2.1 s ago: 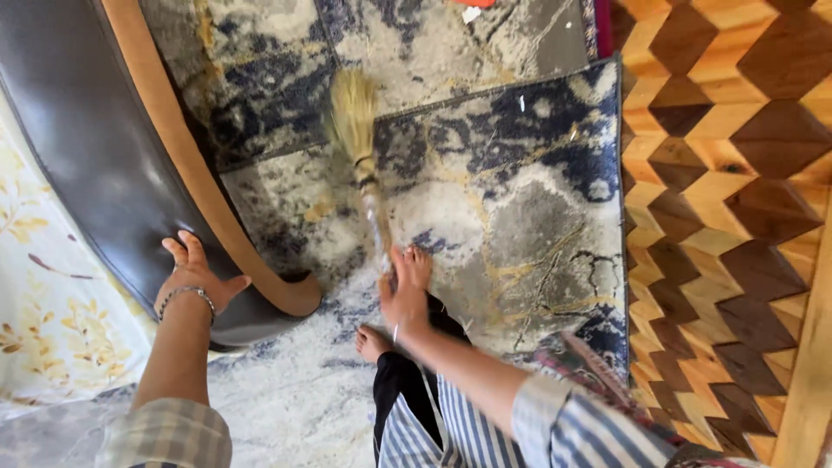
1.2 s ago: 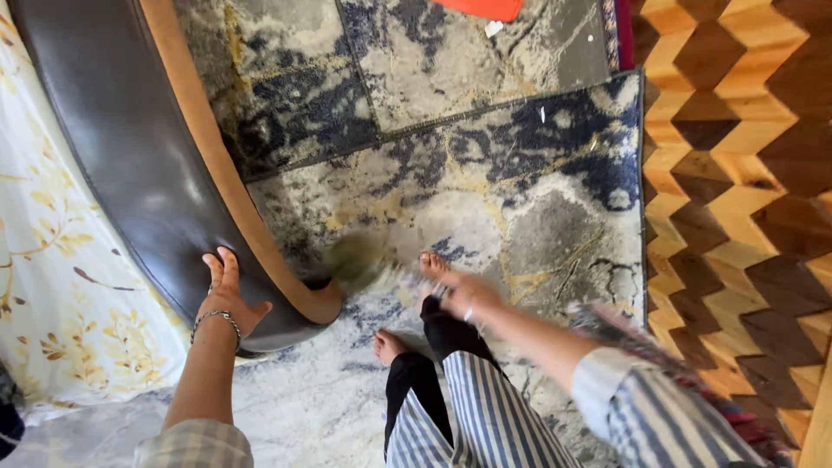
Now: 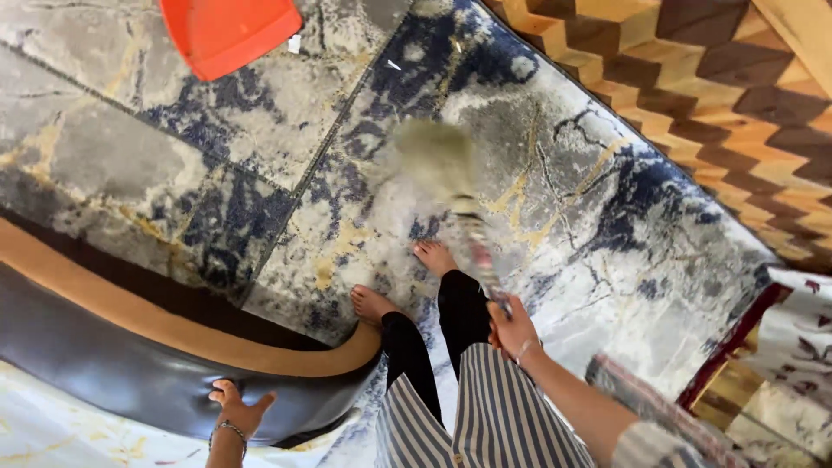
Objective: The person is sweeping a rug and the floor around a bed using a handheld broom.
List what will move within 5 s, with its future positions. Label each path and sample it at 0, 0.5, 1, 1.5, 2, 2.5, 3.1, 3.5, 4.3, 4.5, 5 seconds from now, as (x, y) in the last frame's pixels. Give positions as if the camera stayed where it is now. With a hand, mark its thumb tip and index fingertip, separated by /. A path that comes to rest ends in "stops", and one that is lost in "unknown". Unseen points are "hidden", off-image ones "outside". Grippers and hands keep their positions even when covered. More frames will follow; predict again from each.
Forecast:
handheld straw broom: (459, 202) (431, 181) (532, 267) (459, 147) (380, 143) (486, 101) (456, 71) (489, 55) (416, 91) (511, 138) (410, 146)
left hand: (274, 393)/(211, 379) (264, 394)/(200, 381) (286, 344)/(245, 344) (357, 307)/(343, 298) (368, 302)/(356, 297) (386, 279)/(378, 274) (395, 274)/(385, 271) (398, 274)/(389, 270) (399, 291)/(393, 284) (396, 293)/(390, 287) (394, 306)/(388, 299)
right hand: (490, 305)/(491, 304) (430, 237)/(431, 256) (511, 286)/(513, 301) (480, 244)/(484, 248) (437, 207)/(439, 222) (483, 171)/(482, 163) (487, 141)/(489, 123) (503, 135)/(509, 106) (489, 157)/(491, 133) (499, 208)/(501, 222) (465, 214)/(474, 226)

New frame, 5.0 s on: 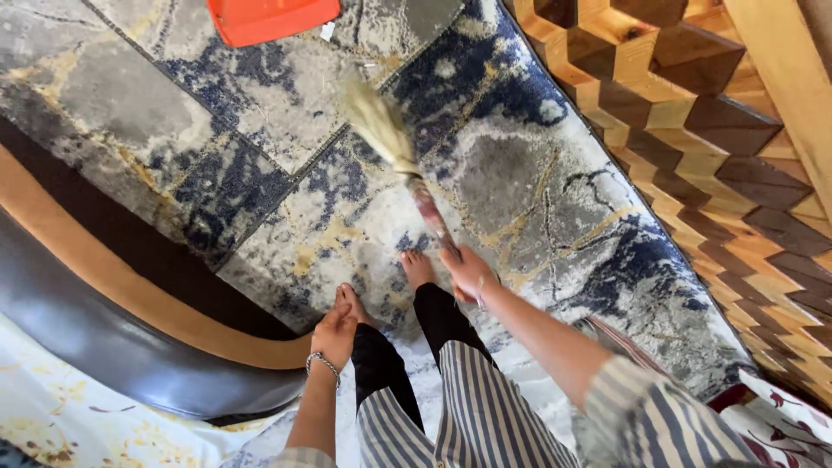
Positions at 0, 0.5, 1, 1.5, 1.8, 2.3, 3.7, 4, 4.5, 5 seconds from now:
handheld straw broom: (406, 169) (338, 144) (399, 199) (414, 188) (364, 172) (412, 226) (243, 300) (209, 118) (186, 176) (194, 239)
left hand: (350, 320)/(347, 310) (349, 326)/(344, 319) (343, 325)/(337, 320) (337, 334)/(333, 328) (326, 332)/(320, 324) (291, 352)/(287, 344) (186, 332)/(137, 325) (188, 344)/(151, 330) (198, 353)/(154, 340) (198, 356)/(159, 344)
right hand: (441, 251)/(448, 264) (367, 194)/(373, 215) (380, 235)/(388, 248) (416, 249)/(422, 269) (366, 205)/(371, 224) (395, 262)/(402, 273) (259, 323)/(273, 310) (259, 202)/(260, 175) (236, 206)/(242, 190) (234, 250)/(237, 225)

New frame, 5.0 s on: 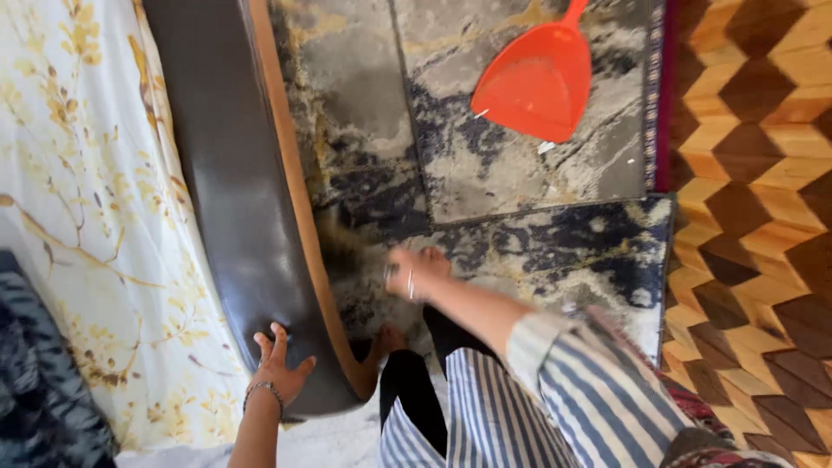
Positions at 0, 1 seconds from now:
handheld straw broom: (354, 250) (453, 118)
right hand: (389, 285)/(392, 258) (436, 211)/(454, 196)

